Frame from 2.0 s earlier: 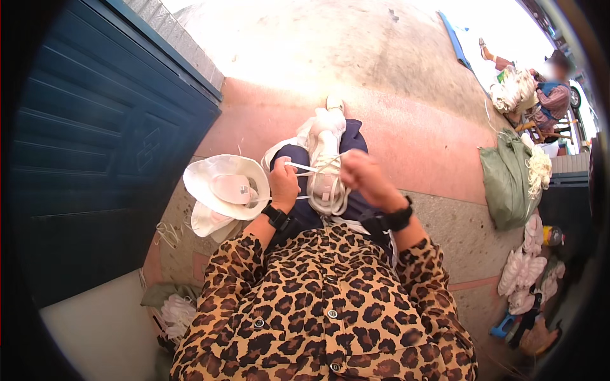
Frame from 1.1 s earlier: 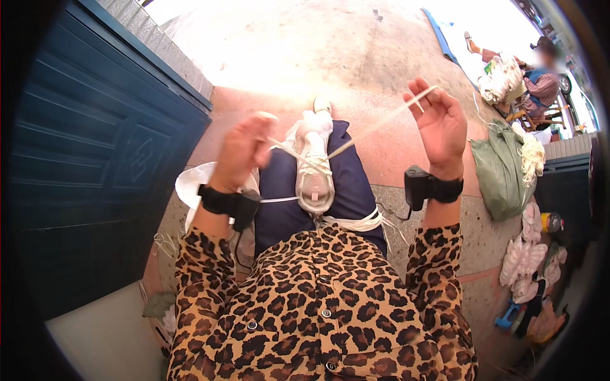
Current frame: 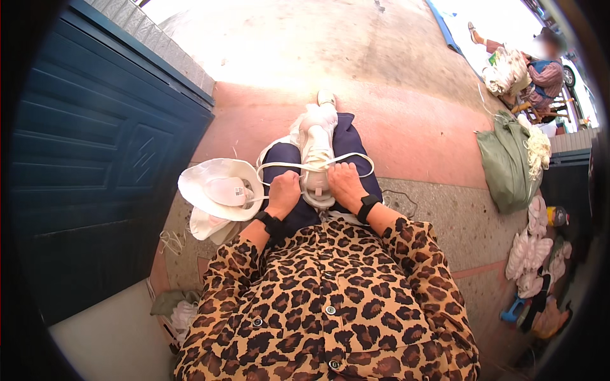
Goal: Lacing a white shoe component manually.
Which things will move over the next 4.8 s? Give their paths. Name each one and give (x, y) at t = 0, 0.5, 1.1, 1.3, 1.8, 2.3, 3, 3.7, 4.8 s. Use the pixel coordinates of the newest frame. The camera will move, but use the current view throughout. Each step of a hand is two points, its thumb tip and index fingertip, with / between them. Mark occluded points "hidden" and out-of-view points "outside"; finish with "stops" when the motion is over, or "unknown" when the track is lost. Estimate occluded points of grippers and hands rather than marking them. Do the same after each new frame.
white mesh shoe upper: (221, 189) (221, 189) (221, 189) (221, 189) (221, 189) (221, 187) (152, 227) (211, 178) (326, 187)
flat white shoelace: hidden hidden hidden hidden hidden hidden (315, 223) (302, 193) (371, 194)
stack of white shoe uppers: (207, 225) (207, 225) (207, 225) (207, 225) (207, 225) (207, 225) (207, 225) (218, 209) (236, 205)
left hand: (297, 174)/(296, 176) (304, 182)/(304, 182) (301, 180)/(303, 174) (305, 182)/(304, 181) (247, 150)/(241, 141) (195, 186)/(192, 183) (249, 159)/(238, 140) (247, 190)/(244, 184) (311, 225)/(319, 217)
right hand: (334, 178)/(334, 176) (337, 180)/(336, 178) (342, 177)/(340, 174) (336, 177)/(337, 177) (350, 152)/(350, 149) (378, 214)/(370, 213) (287, 210)/(286, 199) (262, 197)/(262, 186) (378, 175)/(369, 176)

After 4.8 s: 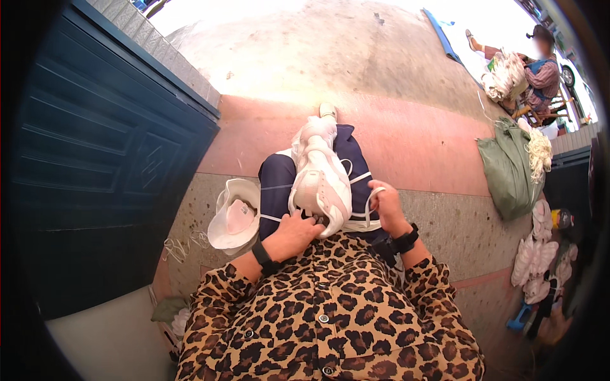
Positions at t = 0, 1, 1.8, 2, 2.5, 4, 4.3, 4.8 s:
white mesh shoe upper: (320, 190) (316, 178) (311, 175) (311, 180) (312, 178) (321, 176) stops
flat white shoelace: (370, 202) (361, 180) (343, 144) (336, 146) (311, 175) (352, 165) (340, 186) (338, 193)
stack of white shoe uppers: (235, 216) (235, 216) (235, 216) (235, 216) (234, 187) (245, 179) stops
left hand: (310, 232)/(318, 224) (306, 190)/(301, 189) (239, 214)/(211, 195) (247, 253)/(226, 243) (226, 204)/(226, 205) (331, 178)/(328, 181) (316, 167)/(311, 161) (318, 163)/(314, 163)
right hand: (376, 183)/(368, 184) (336, 188)/(338, 178) (326, 167)/(323, 158) (309, 177)/(305, 167) (310, 148)/(314, 150) (350, 144)/(341, 145) (336, 161)/(335, 163) (330, 161)/(333, 164)

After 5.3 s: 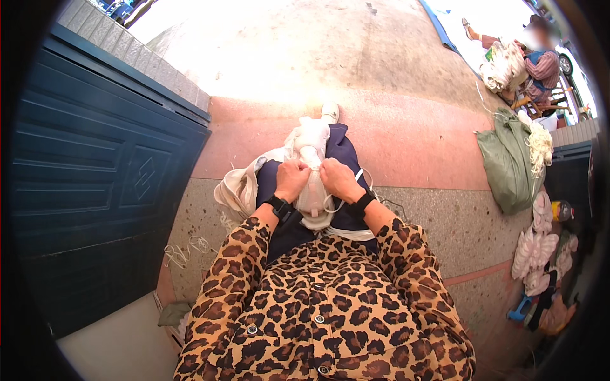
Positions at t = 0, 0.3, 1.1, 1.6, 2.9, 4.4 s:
flat white shoelace: (332, 200) (332, 200) (311, 169) (317, 169) (317, 170) (312, 169)
left hand: (310, 168)/(306, 168) (309, 168)/(307, 169) (304, 174)/(302, 168) (257, 162)/(256, 162) (295, 175)/(297, 177) (296, 169)/(292, 173)
right hand: (322, 168)/(326, 169) (320, 166)/(324, 167) (317, 164)/(313, 161) (328, 178)/(329, 168) (332, 172)/(334, 175) (322, 168)/(328, 168)

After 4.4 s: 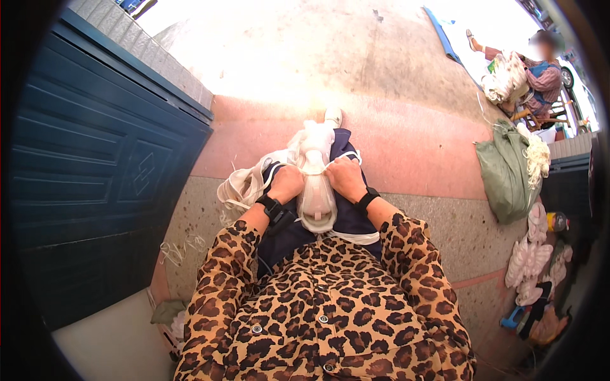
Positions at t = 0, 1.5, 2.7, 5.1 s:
white mesh shoe upper: (316, 192) (317, 193) (318, 177) (318, 192)
flat white shoelace: (315, 172) (313, 177) (331, 171) hidden
left hand: (300, 172)/(296, 175) (303, 183)/(304, 178) (345, 193)/(345, 197) (333, 170)/(334, 159)
right hand: (326, 172)/(332, 173) (323, 186)/(322, 183) (343, 182)/(335, 182) unknown

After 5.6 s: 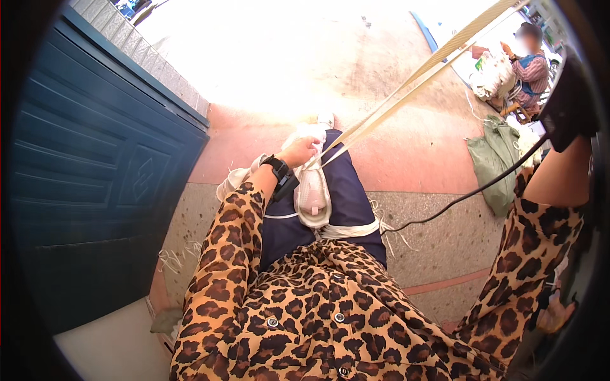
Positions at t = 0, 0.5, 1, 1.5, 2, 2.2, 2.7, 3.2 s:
flat white shoelace: hidden (411, 148) (320, 177) (316, 172) (338, 181) (338, 183) (378, 128) (333, 158)
left hand: (314, 153)/(317, 145) (303, 171)/(299, 173) (300, 162)/(299, 163) (303, 166)/(299, 166) (304, 166)/(301, 170) (305, 168)/(302, 173) (292, 154)/(292, 154) (182, 105)/(180, 122)

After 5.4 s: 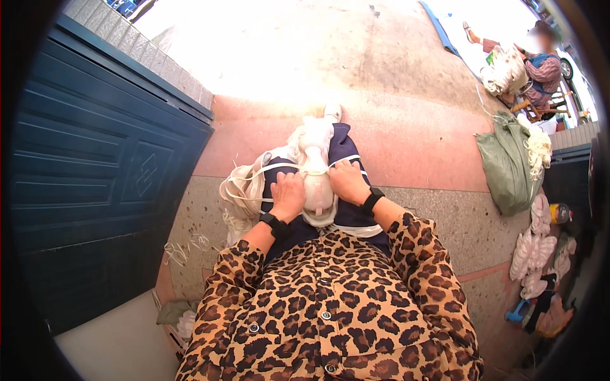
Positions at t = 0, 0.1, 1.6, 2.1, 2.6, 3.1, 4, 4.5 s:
flat white shoelace: (315, 172) (316, 173) (358, 174) (317, 173) (305, 169) (380, 166) (323, 174) (317, 177)
left hand: (301, 185)/(297, 183) (300, 185)/(298, 183) (329, 158)/(328, 149) (292, 172)/(294, 165) (284, 167)/(283, 167) (326, 164)/(325, 158) (210, 143)/(220, 154) (295, 185)/(295, 184)

